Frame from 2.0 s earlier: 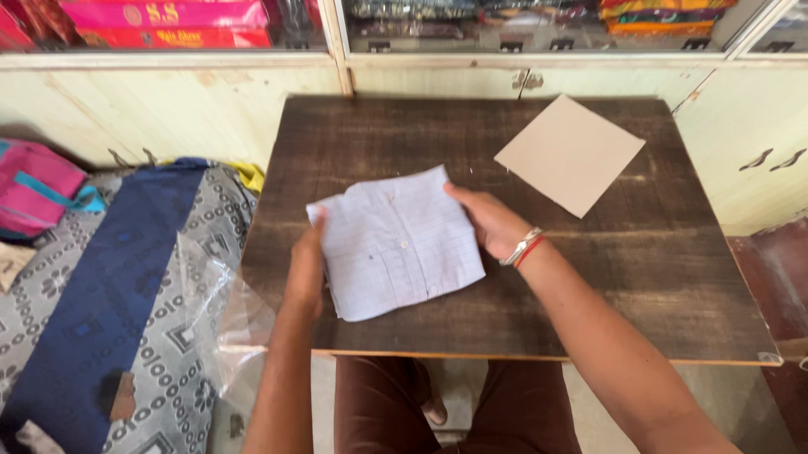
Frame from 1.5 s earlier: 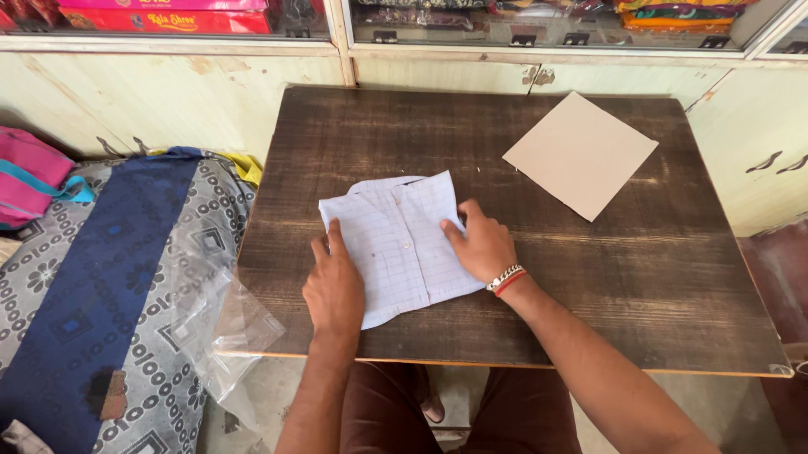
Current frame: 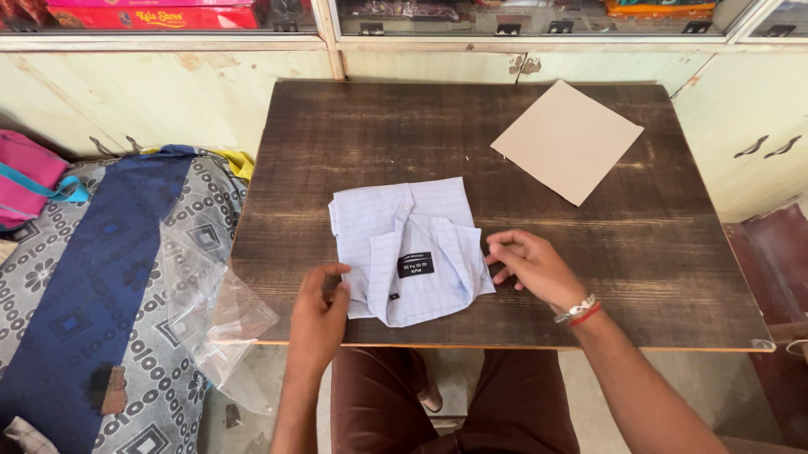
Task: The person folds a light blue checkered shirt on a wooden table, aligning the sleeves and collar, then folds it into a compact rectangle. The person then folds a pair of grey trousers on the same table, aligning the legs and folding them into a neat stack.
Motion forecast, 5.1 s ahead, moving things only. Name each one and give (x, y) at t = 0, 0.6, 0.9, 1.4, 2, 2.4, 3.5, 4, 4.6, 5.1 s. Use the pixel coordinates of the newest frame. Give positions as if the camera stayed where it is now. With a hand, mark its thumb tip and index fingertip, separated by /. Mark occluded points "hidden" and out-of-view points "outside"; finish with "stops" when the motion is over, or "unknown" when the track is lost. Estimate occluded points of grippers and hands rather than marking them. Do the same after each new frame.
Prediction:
left hand: (347, 290)/(349, 274) (340, 228)/(328, 227) (347, 194)/(334, 215) (339, 196)/(331, 204) (375, 225)/(365, 221) (403, 255)/(389, 234) (398, 249)/(401, 233) (403, 255)/(398, 232) (409, 259)/(401, 241) (409, 258)/(396, 243)
right hand: (494, 247)/(489, 243) (480, 212)/(481, 211) (457, 175)/(468, 205) (455, 181)/(459, 191) (453, 207)/(463, 195) (421, 268)/(423, 241) (413, 253)/(411, 247) (414, 248)/(419, 238) (413, 251)/(421, 239) (414, 258)/(410, 245)

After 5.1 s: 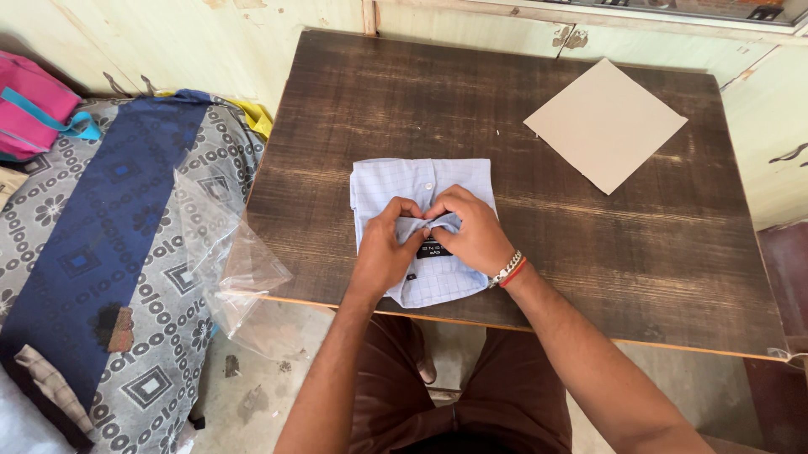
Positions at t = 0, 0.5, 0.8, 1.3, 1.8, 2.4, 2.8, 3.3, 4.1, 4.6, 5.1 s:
left hand: (427, 229)/(416, 213) (424, 230)/(414, 212) (423, 229)/(413, 215) (422, 223)/(414, 211) (420, 217)/(413, 211) (413, 218)/(410, 211) (415, 219)/(410, 211) (417, 220)/(414, 212) (419, 220)/(418, 213) (420, 222)/(420, 214) (426, 225)/(420, 215)

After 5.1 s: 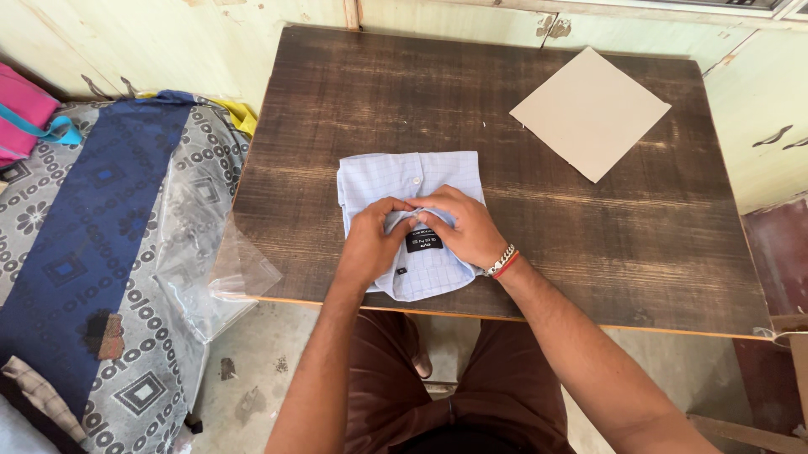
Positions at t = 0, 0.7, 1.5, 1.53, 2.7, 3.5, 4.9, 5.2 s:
left hand: (415, 220)/(409, 210) (415, 227)/(407, 218) (412, 216)/(408, 208) (412, 216)/(408, 208) (411, 224)/(410, 214) (410, 233)/(407, 219) (400, 209)/(383, 196) (408, 245)/(397, 233)
right hand: (419, 217)/(413, 199) (419, 215)/(422, 209) (417, 217)/(422, 210) (417, 217)/(421, 209) (420, 216)/(426, 207) (429, 218)/(419, 205) (449, 205)/(465, 187) (453, 232)/(453, 218)

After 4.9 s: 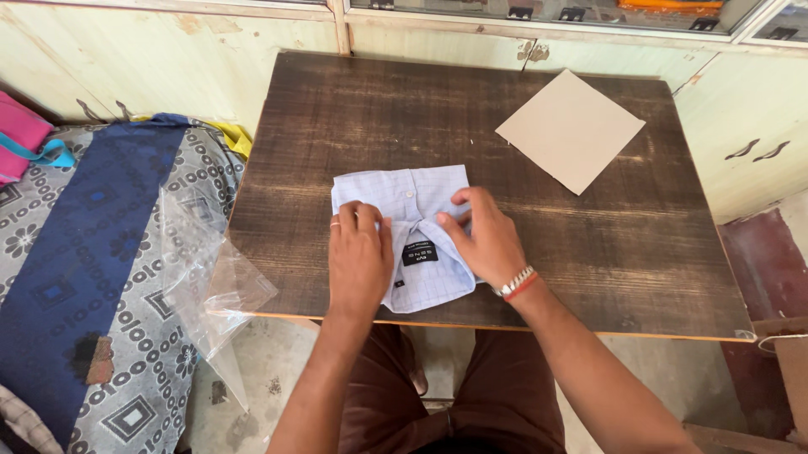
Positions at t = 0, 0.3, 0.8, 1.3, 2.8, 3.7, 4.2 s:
left hand: (392, 224)/(375, 213) (401, 259)/(389, 248) (390, 268)/(399, 241) (391, 259)/(408, 231) (325, 208)/(329, 177) (341, 184)/(323, 204) (341, 190)/(328, 195)
right hand: (439, 220)/(454, 203) (444, 246)/(444, 232) (419, 242)/(404, 228) (452, 245)/(439, 233) (467, 180)/(466, 165) (459, 172)/(465, 184) (455, 174)/(460, 190)

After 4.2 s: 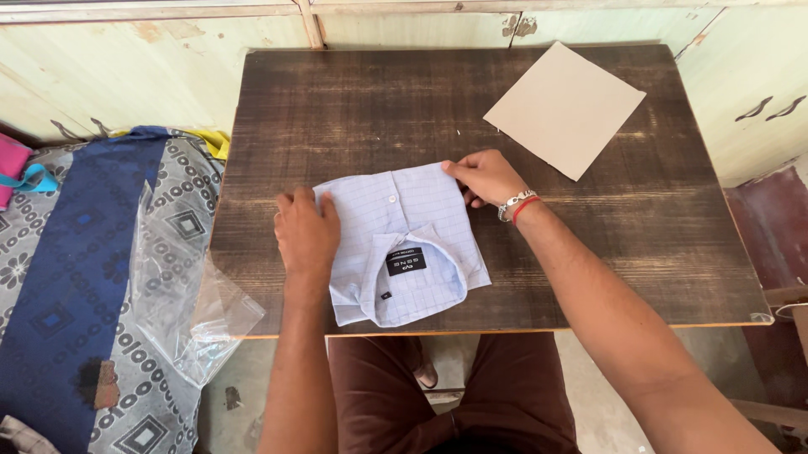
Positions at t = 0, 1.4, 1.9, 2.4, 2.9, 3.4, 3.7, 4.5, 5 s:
left hand: (327, 193)/(313, 199) (377, 203)/(343, 172) (389, 255)/(370, 216) (376, 289)/(382, 236) (385, 314)/(388, 260) (396, 317)/(388, 262) (397, 319)/(393, 279) (405, 322)/(390, 301) (335, 251)/(307, 240)
right hand: (445, 165)/(452, 181) (413, 192)/(402, 161) (427, 230)/(432, 189) (447, 272)/(420, 235) (410, 324)/(392, 296) (415, 345)/(405, 306) (418, 354)/(415, 311) (421, 364)/(423, 315) (466, 234)/(484, 214)

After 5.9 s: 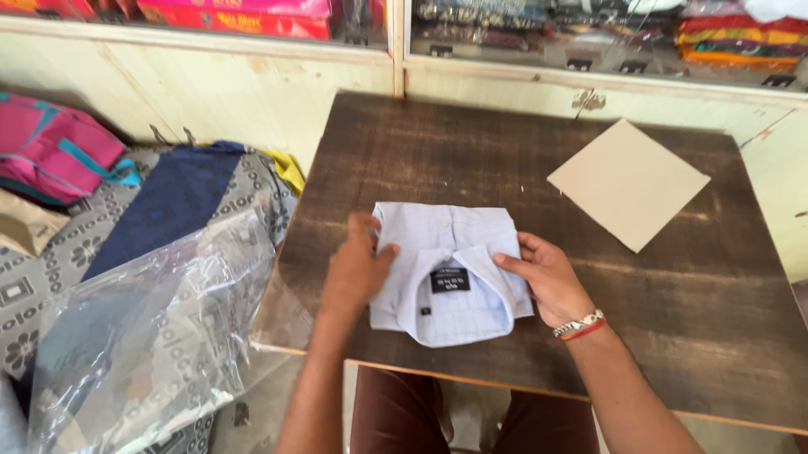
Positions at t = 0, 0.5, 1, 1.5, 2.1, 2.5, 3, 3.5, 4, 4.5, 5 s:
light blue checkered shirt: (449, 270) (382, 138) (383, 143) (381, 144) (378, 154) (434, 195) (393, 142) (370, 137) (370, 137) (370, 137) hidden
left hand: (395, 247)/(372, 223) (346, 120)/(351, 89) (361, 114)/(357, 88) (396, 127)/(382, 93) (401, 143)/(366, 133) (401, 160)/(419, 142) (385, 186)/(363, 152) (380, 182)/(346, 155) (357, 215)/(336, 170) (114, 415)/(51, 405) outside/(58, 444)
right hand: (498, 258)/(495, 239) (411, 147)/(422, 126) (402, 120)/(410, 88) (390, 123)/(401, 96) (433, 143)/(445, 135) (447, 213)/(461, 207) (444, 181)/(437, 168) (418, 170)/(413, 161) (365, 190)/(363, 179) (142, 391)/(133, 385) outside

